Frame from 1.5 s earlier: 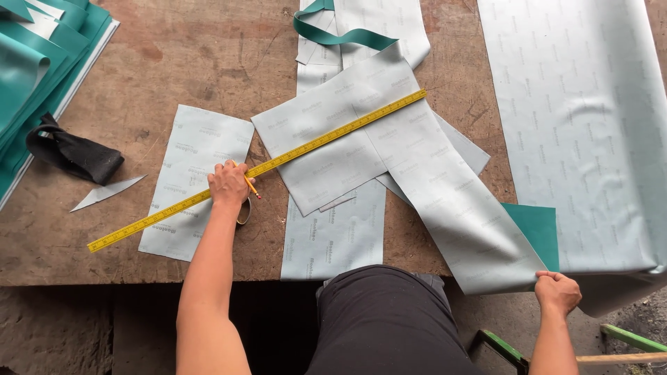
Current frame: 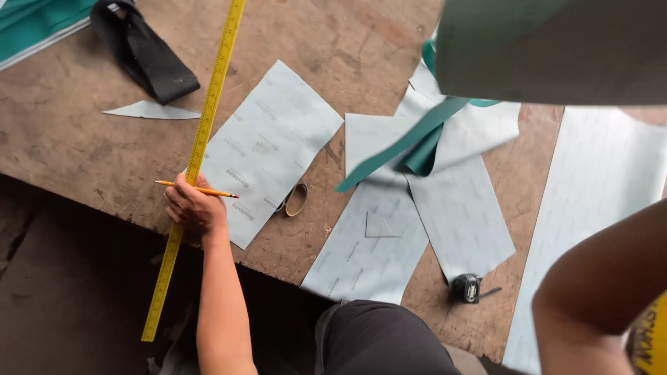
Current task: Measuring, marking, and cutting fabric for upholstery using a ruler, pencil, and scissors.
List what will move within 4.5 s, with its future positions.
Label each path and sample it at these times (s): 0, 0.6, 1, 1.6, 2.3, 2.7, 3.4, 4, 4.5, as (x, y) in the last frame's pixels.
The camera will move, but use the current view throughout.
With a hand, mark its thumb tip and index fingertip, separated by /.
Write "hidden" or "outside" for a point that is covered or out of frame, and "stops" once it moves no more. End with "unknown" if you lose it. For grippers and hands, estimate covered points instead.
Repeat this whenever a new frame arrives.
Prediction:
long yellow ruler: (200, 146) (194, 167) (197, 156) (258, 135) (277, 111) (260, 68) (127, 9) (175, 33) (328, 132)
orange pencil: (198, 190) (194, 194) (188, 192) (232, 235) (199, 227) (172, 209) (119, 196) (135, 213) (241, 219)
L-shaped grey and teal fabric offcut: hidden (365, 170) (357, 169) (368, 166) (328, 144) (354, 122) (359, 58) (363, 6) (363, 6)
small grey fabric rectangle: (269, 151) (269, 151) (269, 151) (271, 183) (265, 131) hidden hidden outside outside
left hand: (201, 175)/(184, 173) (195, 179)/(179, 181) (207, 181)/(173, 178) (240, 214)/(232, 219) (246, 214)/(257, 202) (206, 179)/(219, 165) (132, 162)/(144, 151) (160, 183)/(158, 169) (272, 213)/(264, 193)

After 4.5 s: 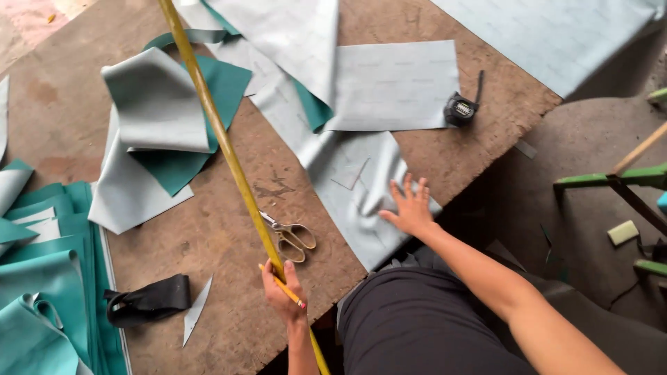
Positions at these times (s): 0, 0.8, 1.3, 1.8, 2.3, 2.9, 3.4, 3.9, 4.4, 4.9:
long yellow ruler: (245, 193) (339, 203) (339, 244) (383, 195) (514, 114) (491, 106) (448, 73) outside (409, 11) (437, 56)
orange pencil: (282, 286) (421, 270) (441, 289) (448, 240) (546, 143) (530, 137) (500, 111) (453, 23) (453, 61) (487, 108)
black tape measure: (460, 110) (426, 123) (366, 173) stops
large pale grey fabric sheet: (552, 31) (552, 31) (552, 31) (552, 31) (552, 31) outside outside outside outside outside
wide grey fabric strip: (391, 86) (391, 86) (391, 83) (389, 117) stops
left hand: (287, 263)/(275, 259) (412, 246)/(394, 253) (428, 268)/(411, 277) (439, 220)/(414, 225) (545, 129)/(522, 128) (529, 125)/(510, 124) (496, 95)/(479, 100) (462, 14)/(441, 16) (455, 54)/(438, 57) (484, 94)/(473, 104)
right hand: (379, 212)/(392, 180) (433, 137)/(426, 110) (416, 123)/(404, 100) (473, 162)/(454, 156) (579, 116)/(576, 118) outside outside outside outside outside

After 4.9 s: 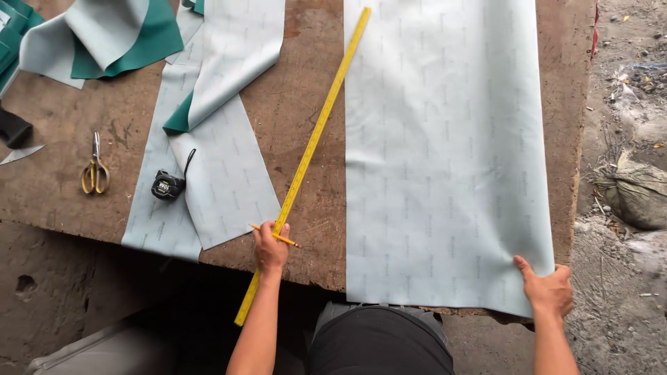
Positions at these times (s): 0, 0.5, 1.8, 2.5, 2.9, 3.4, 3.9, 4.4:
long yellow ruler: (303, 167) (320, 225) (315, 239) (299, 240) (295, 242) (289, 242) (313, 243) (313, 243)
orange pencil: (276, 236) (226, 258) (220, 241) (205, 241) (200, 244) (187, 240) (259, 198) (263, 188)
large pale grey fabric sheet: (446, 141) (436, 179) (416, 221) stops
left hand: (286, 226)/(275, 224) (238, 257)/(233, 247) (228, 241)/(224, 232) (213, 242)/(209, 233) (208, 245)/(204, 237) (196, 233)/(192, 223) (235, 204)/(243, 188) (101, 180)/(100, 174)
right hand: (517, 254)/(555, 270) (502, 256)/(542, 259) (377, 252)/(403, 245) (369, 258)/(386, 248) (368, 259)/(380, 247) (368, 261)/(384, 249) (369, 319)/(385, 313) outside

